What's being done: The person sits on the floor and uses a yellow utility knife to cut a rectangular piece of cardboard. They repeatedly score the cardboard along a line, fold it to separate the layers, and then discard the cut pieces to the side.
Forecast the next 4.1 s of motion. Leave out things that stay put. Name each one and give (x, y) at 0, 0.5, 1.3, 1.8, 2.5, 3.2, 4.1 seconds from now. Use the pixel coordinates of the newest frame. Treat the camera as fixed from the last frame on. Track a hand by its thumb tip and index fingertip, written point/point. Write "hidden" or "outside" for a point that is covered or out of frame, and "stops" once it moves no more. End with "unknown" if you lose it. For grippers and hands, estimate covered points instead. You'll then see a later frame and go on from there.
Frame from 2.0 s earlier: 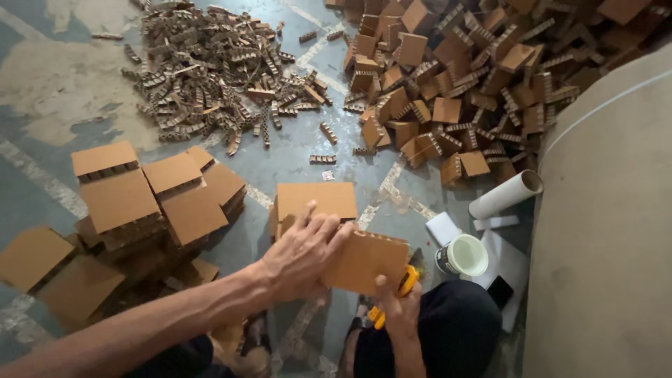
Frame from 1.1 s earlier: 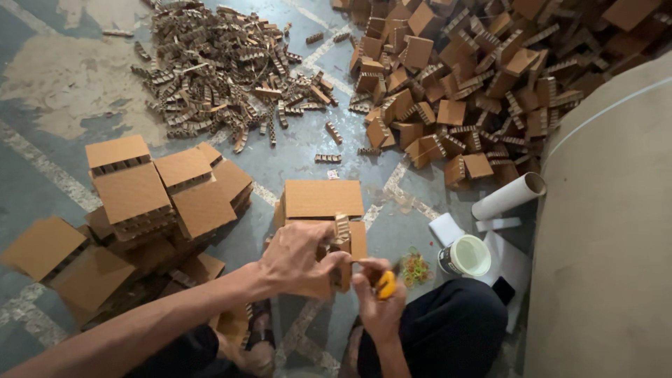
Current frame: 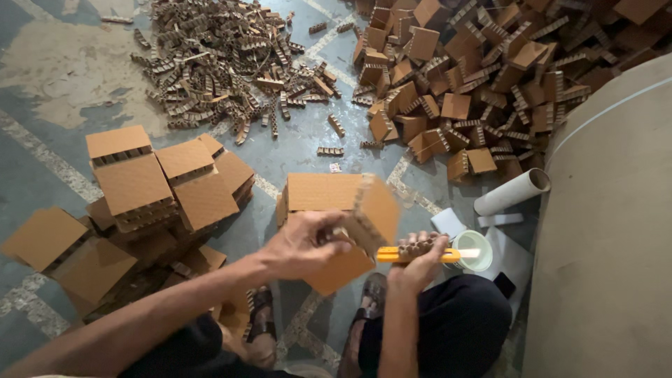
yellow utility knife: (422, 254) (396, 160) (377, 255) (381, 216) (381, 247) (378, 266) (359, 269)
honeycomb cardboard piece: (352, 233) (212, 177) hidden hidden hidden hidden hidden
honeycomb cardboard piece: (315, 223) (315, 223) (315, 223) (315, 223) (328, 227) (317, 238) (326, 234)
honeycomb cardboard piece: (322, 191) (322, 191) (322, 191) (322, 191) (322, 191) (322, 191) (328, 205)
honeycomb cardboard strip: (418, 248) (382, 164) hidden hidden hidden hidden hidden
left hand: (338, 249)/(355, 223) (163, 216)/(171, 166) (138, 248)/(124, 236) (304, 198)/(290, 186) (280, 235)/(277, 228) (289, 252)/(279, 239) (327, 202)/(318, 193)
right hand: (448, 236)/(435, 238) (391, 141)/(384, 136) (362, 256)/(374, 249) (361, 219)/(377, 216) (369, 242)/(379, 242) (365, 258)/(367, 254) (331, 277)/(371, 249)

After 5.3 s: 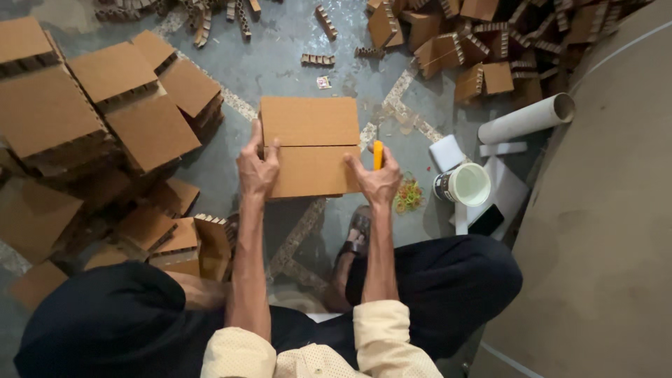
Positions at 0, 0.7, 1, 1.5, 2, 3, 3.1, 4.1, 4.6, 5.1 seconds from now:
yellow utility knife: (378, 155) (368, 155) (367, 154) (368, 153) (370, 151) (335, 126) (327, 123) (331, 180) (328, 199) (331, 212)
honeycomb cardboard piece: (313, 171) (315, 173) (315, 172) (313, 172) (317, 170) (319, 169) (317, 171) (320, 174) (322, 162) (321, 159)
left hand: (276, 143)/(257, 118) (278, 145)/(258, 123) (278, 142)/(274, 124) (285, 144)/(287, 134) (306, 209)/(302, 131) (313, 195)/(301, 135) (306, 182)/(302, 131) (304, 180)/(305, 135) (312, 186)/(302, 126) (311, 192)/(312, 126)
right hand: (345, 155)/(373, 144) (344, 151)/(359, 148) (343, 151)/(359, 146) (345, 149)/(359, 146) (349, 147)/(363, 143) (337, 140)/(347, 118) (328, 131)/(334, 110) (329, 181)/(332, 170) (321, 216)/(328, 191) (328, 218)/(335, 191)

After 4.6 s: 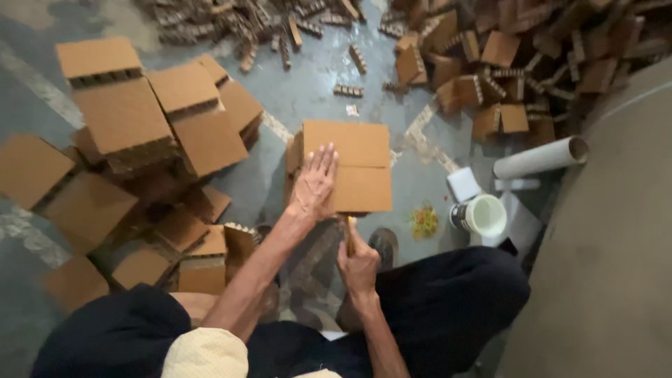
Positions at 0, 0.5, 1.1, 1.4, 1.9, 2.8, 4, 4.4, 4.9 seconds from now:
yellow utility knife: (351, 225) (354, 237) (362, 169) (365, 166) (363, 166) (364, 163) (362, 162) (364, 179) (366, 208)
honeycomb cardboard piece: (346, 189) (345, 186) (345, 201) (344, 203) stops
honeycomb cardboard piece: (345, 144) (343, 141) (347, 154) (346, 154) (347, 156) stops
left hand: (334, 210)/(332, 154) (333, 216)/(341, 155) (338, 211)/(346, 170) (343, 223)/(346, 172) (345, 231)/(346, 174) stops
right hand: (343, 241)/(351, 217) (351, 243)/(360, 218) (359, 169)/(368, 153) (361, 167)/(370, 150) (361, 167)/(368, 150) (362, 166)/(369, 150) (361, 164)/(363, 151) (363, 185)/(367, 168) (365, 210)/(367, 193)

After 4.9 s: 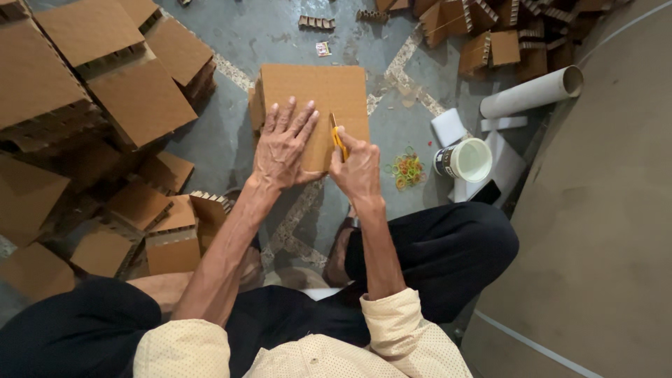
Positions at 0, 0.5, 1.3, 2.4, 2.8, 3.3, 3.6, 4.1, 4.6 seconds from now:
yellow utility knife: (338, 144) (339, 152) (343, 191) (339, 110) (334, 97) (335, 108) (338, 171) (335, 208) (377, 171)
left hand: (321, 173)/(313, 113) (321, 176)/(313, 114) (318, 179)/(313, 116) (319, 173)/(314, 114) (316, 160)/(315, 110) (319, 176)/(314, 115) (314, 175)/(312, 116) stops
right hand: (337, 147)/(338, 127) (339, 159)/(340, 139) (341, 200)/(343, 177) (337, 113)/(346, 91) (332, 99)/(337, 79) (337, 111)/(336, 99) (340, 178)/(338, 166) (331, 212)/(343, 193) (356, 157)/(371, 153)

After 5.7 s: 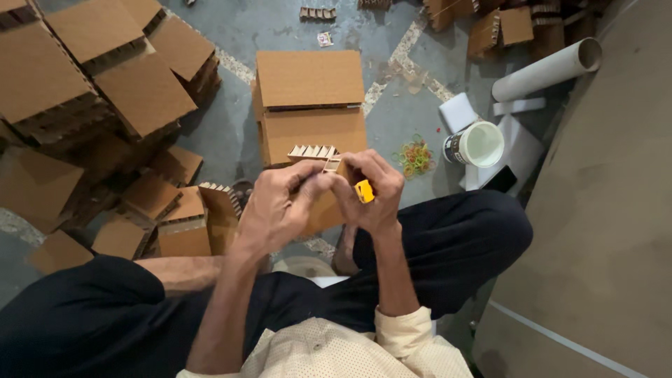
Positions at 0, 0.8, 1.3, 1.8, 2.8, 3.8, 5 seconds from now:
yellow utility knife: (363, 191) (406, 170) (494, 150) (366, 90) (377, 131) (370, 185) (421, 160)
honeycomb cardboard piece: (323, 184) (324, 179) (243, 187) hidden hidden hidden hidden
honeycomb cardboard piece: (310, 78) (310, 78) (310, 78) (313, 75) (309, 87) (317, 177) (333, 174)
honeycomb cardboard strip: hidden (382, 168) (323, 146) (229, 112) stops
left hand: (323, 176)/(326, 169) (312, 193)/(316, 167) (210, 211)/(216, 173) (166, 206)/(146, 194) (282, 125)/(238, 92) (329, 202)/(319, 176) (323, 202)/(328, 178)
right hand: (330, 171)/(345, 158) (412, 142)/(396, 153) (493, 117)/(489, 108) (337, 95)/(370, 85) (365, 93)/(372, 98) (325, 173)/(343, 154) (422, 133)/(408, 140)

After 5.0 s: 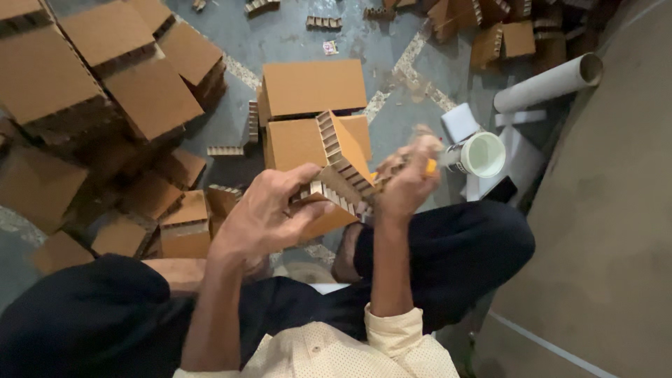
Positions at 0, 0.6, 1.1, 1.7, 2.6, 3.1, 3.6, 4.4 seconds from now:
yellow utility knife: (422, 167) (433, 62) (426, 147) (419, 238) (353, 180) (355, 185) hidden hidden
honeycomb cardboard piece: (336, 178) outside hidden hidden hidden hidden hidden hidden
stack of cardboard pieces: (310, 142) (310, 142) (310, 142) (310, 142) (321, 140) (328, 141) (325, 146) (354, 178)
stack of cardboard pieces: (313, 88) (313, 88) (313, 88) (313, 88) (313, 88) (313, 88) (313, 73) (366, 117)
honeycomb cardboard strip: (395, 168) (346, 101) (297, 35) stops
left hand: (327, 205)/(332, 183) (169, 216)/(152, 200) (132, 253)/(115, 243) (105, 257)/(92, 248) (276, 90)/(274, 115) (279, 93)/(290, 114) (257, 94)/(271, 98) (299, 127)/(306, 127)
right hand: (423, 141)/(410, 147) (422, 63)/(431, 42) (374, 285)/(358, 308) (456, 205)/(443, 203) (348, 129)/(343, 137) (347, 130)/(343, 139) (348, 125)/(345, 134) (362, 162)/(359, 171)

